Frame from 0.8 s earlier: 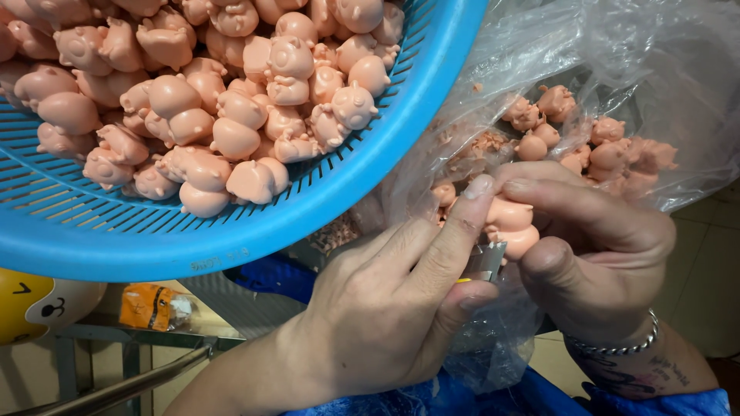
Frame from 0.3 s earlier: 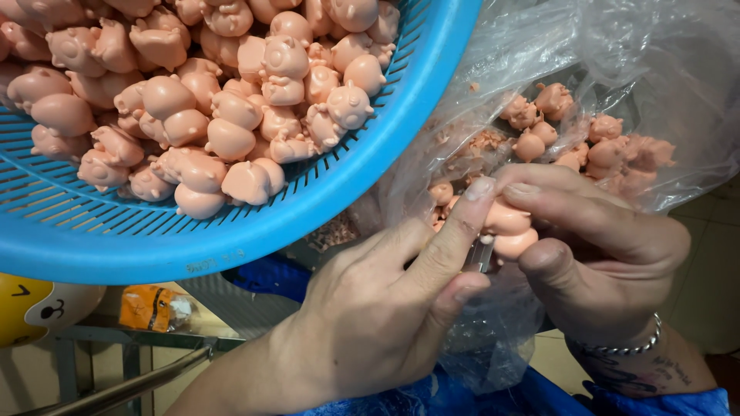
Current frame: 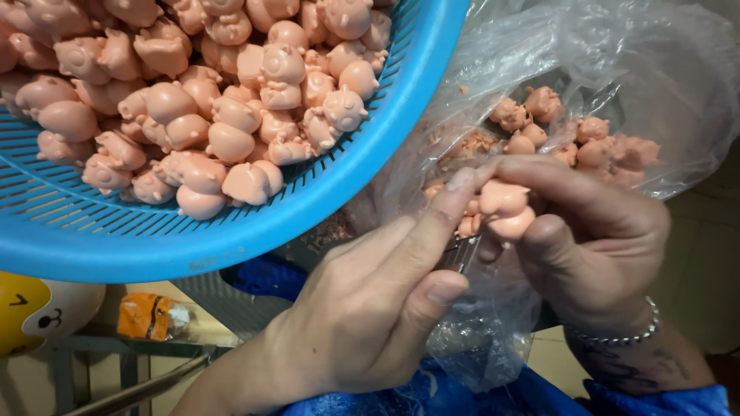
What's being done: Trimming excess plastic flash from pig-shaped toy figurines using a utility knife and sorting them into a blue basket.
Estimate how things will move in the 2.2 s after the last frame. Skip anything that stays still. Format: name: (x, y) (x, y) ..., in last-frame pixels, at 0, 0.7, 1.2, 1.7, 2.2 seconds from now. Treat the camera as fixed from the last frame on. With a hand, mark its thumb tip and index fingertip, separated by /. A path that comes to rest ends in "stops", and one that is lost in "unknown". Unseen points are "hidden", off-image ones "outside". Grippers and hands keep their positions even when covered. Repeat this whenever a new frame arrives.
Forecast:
yellow utility knife: (458, 257) (447, 246) (445, 318) (439, 237) (409, 239)
handful of pink pig figurines: hidden hidden hidden (522, 177) (510, 208)
left hand: (456, 281)/(460, 182) (452, 268)/(445, 190) (461, 327)/(473, 254) (454, 263)/(452, 175) (470, 252)/(425, 158)
right hand: (538, 233)/(510, 170) (460, 247)/(469, 166) (450, 261)/(428, 201) (559, 169)/(543, 149) (494, 221)/(453, 174)

